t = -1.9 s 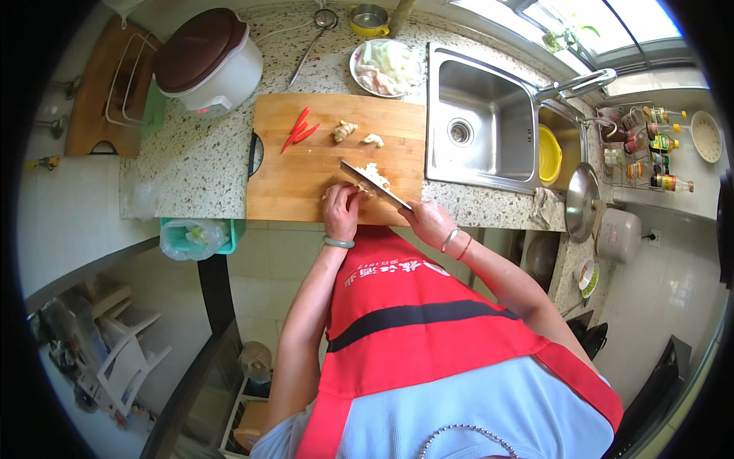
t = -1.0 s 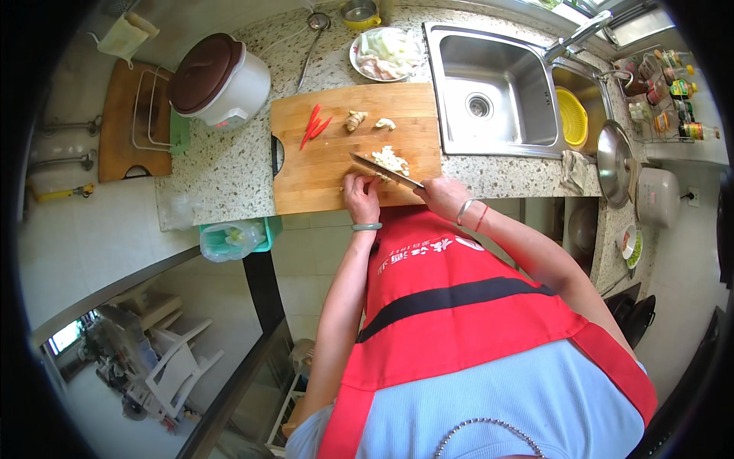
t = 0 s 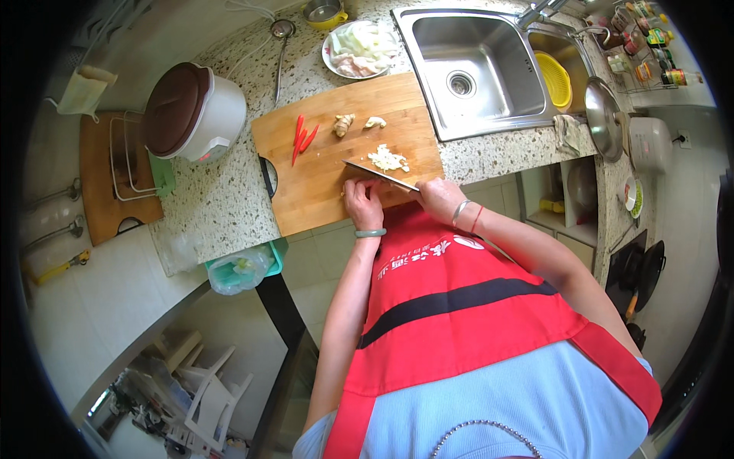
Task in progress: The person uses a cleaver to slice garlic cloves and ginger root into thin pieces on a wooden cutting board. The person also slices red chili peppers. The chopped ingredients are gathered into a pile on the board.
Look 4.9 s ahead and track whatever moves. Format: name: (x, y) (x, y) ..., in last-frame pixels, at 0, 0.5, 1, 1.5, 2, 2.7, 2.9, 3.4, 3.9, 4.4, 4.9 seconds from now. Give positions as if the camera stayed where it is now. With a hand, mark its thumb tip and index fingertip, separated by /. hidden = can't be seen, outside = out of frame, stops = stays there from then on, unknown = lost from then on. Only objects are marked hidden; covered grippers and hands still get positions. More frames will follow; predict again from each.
steel cleaver with black handle: (382, 176) (378, 178) (406, 177) (426, 177) (398, 201) (395, 180) (395, 172) (388, 165) (397, 172) (420, 153) (420, 153)
small piece of ginger: (375, 122) (375, 122) (375, 122) (375, 122) (376, 122) (355, 108) (321, 117) (356, 165) (376, 172) (387, 169) (384, 174)
left hand: (375, 181)/(370, 184) (343, 179)/(338, 176) (427, 199)/(422, 170) (407, 183)/(393, 147) (373, 140)/(382, 128) (346, 114)/(347, 104) (313, 126)/(311, 115) (345, 171)/(345, 162) (378, 174)/(372, 170) (393, 164)/(390, 160) (379, 168)/(372, 163)
right hand: (411, 194)/(424, 197) (405, 195)/(419, 200) (440, 191)/(443, 179) (465, 194)/(466, 180) (440, 212)/(436, 200) (422, 201)/(424, 202) (419, 201)/(422, 203) (411, 194)/(416, 204) (424, 195)/(428, 197) (438, 183)/(443, 198) (439, 189)/(443, 200)

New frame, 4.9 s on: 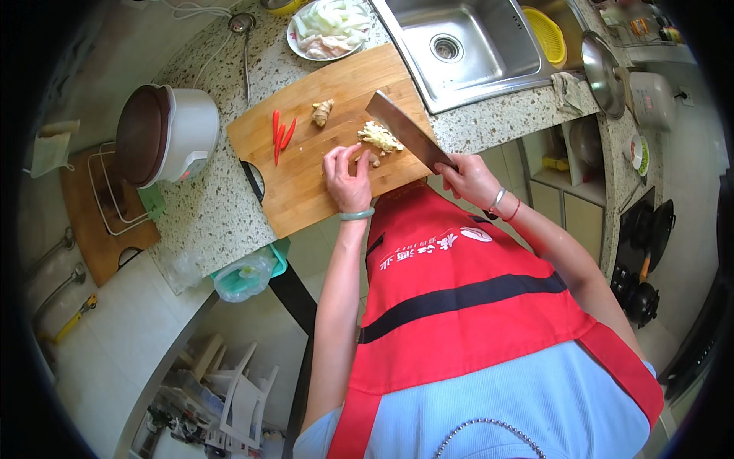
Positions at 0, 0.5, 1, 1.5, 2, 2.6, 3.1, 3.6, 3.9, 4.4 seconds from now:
steel cleaver with black handle: (409, 131) (386, 163) (378, 158) (381, 156) (378, 157) (375, 154) (371, 156) (370, 152) (369, 152) (382, 141)
left hand: (368, 153)/(360, 148) (365, 159)/(359, 163) (367, 159)/(361, 164) (367, 159)/(359, 167) (365, 161)/(359, 167) (364, 162)/(359, 165) (364, 163)/(359, 167) (363, 163)/(360, 166) (365, 163)/(359, 164) (377, 165)/(367, 153)
right hand: (436, 168)/(442, 179) (425, 178)/(427, 176) (416, 174)/(422, 175) (418, 177)/(426, 178) (414, 175)/(422, 178) (410, 174)/(420, 177) (405, 173)/(413, 175) (405, 171)/(420, 174) (401, 171)/(412, 172) (412, 166)/(421, 168)

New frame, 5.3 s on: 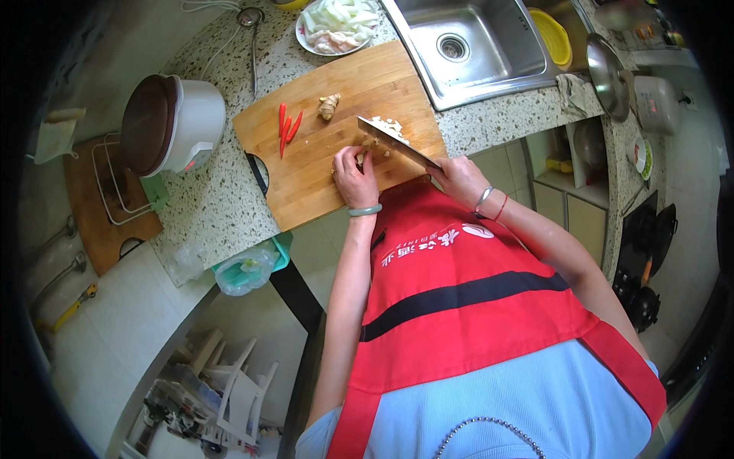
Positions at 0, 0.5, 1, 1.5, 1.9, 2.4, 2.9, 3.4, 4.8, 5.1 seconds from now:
steel cleaver with black handle: (398, 143) (397, 143) (399, 142) (398, 142) (398, 142) (395, 146) (394, 148) (394, 145) (385, 144) (382, 150)

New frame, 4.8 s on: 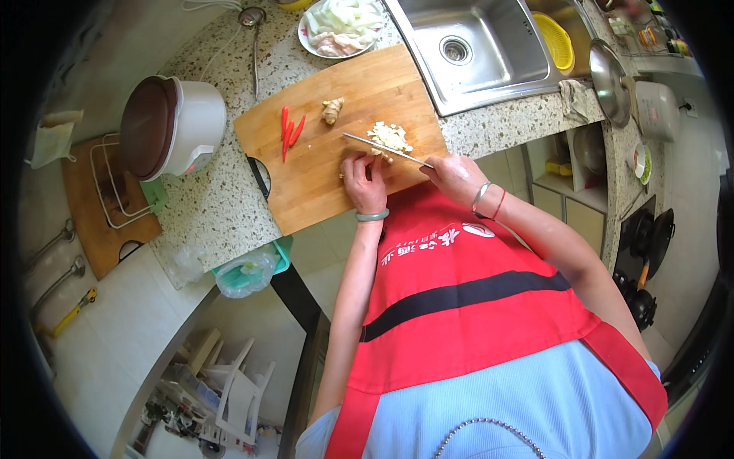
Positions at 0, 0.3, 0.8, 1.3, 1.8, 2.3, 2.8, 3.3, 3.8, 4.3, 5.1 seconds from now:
steel cleaver with black handle: (388, 149) (384, 155) (385, 155) (381, 150) (380, 152) (379, 155) (384, 138) (383, 154) (377, 151) (372, 155) (369, 150)
right hand: (422, 171)/(435, 174) (419, 176)/(431, 179) (419, 175)/(433, 180) (417, 171)/(430, 176) (413, 174)/(426, 178) (412, 175)/(424, 180) (416, 163)/(425, 166) (417, 173)/(431, 177) (414, 169)/(424, 170) (413, 172)/(422, 174) (411, 168)/(418, 169)

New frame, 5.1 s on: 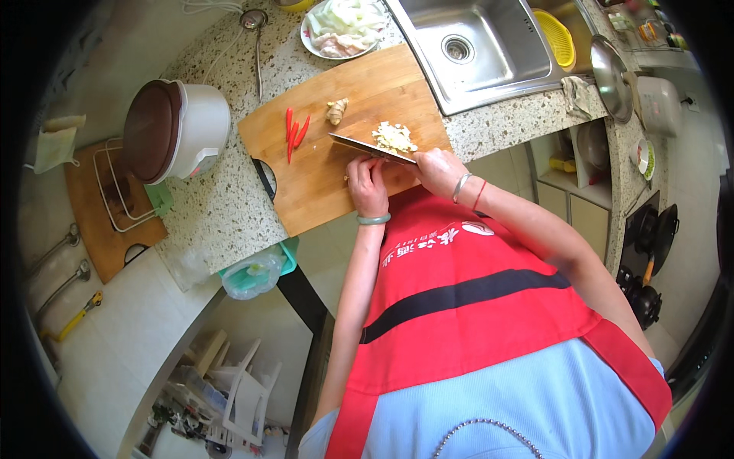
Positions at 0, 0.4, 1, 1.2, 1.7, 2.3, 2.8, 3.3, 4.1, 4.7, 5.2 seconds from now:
right hand: (416, 167)/(423, 168) (414, 171)/(428, 173) (416, 168)/(422, 170) (412, 163)/(425, 166) (413, 171)/(424, 174) (412, 170)/(426, 174) (407, 165)/(416, 167) (410, 172)/(418, 174) (409, 171)/(419, 173) (404, 168)/(416, 168) (401, 166)/(413, 166)

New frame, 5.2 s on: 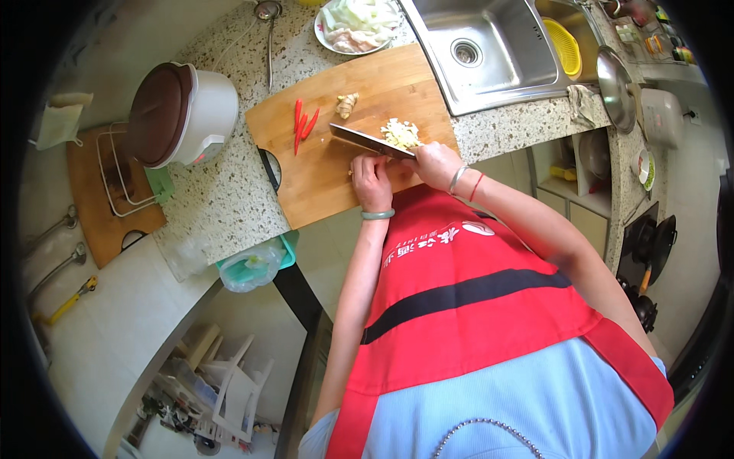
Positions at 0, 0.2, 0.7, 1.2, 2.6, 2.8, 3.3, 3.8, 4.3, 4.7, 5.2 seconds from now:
steel cleaver with black handle: (373, 141) (375, 139) (373, 148) (392, 117) (396, 126) (395, 125) (402, 126) (403, 126) (399, 138) (401, 133) (405, 155)
left hand: (383, 157)/(379, 160) (383, 159)/(378, 161) (382, 160)/(378, 162) (384, 148)/(379, 143) (379, 130)/(379, 127) (380, 125)/(379, 122) (386, 122)/(386, 120) (388, 120)/(387, 116) (382, 128)/(383, 127) (381, 126)/(385, 123) (449, 193)/(437, 147)
right hand: (407, 163)/(419, 164) (410, 159)/(421, 162) (407, 169)/(417, 169) (428, 136)/(444, 141) (441, 126)/(443, 130) (437, 125)/(445, 127) (444, 133)/(448, 136) (446, 143)/(448, 146) (441, 149)/(444, 152) (441, 144)/(445, 143) (448, 169)/(453, 160)

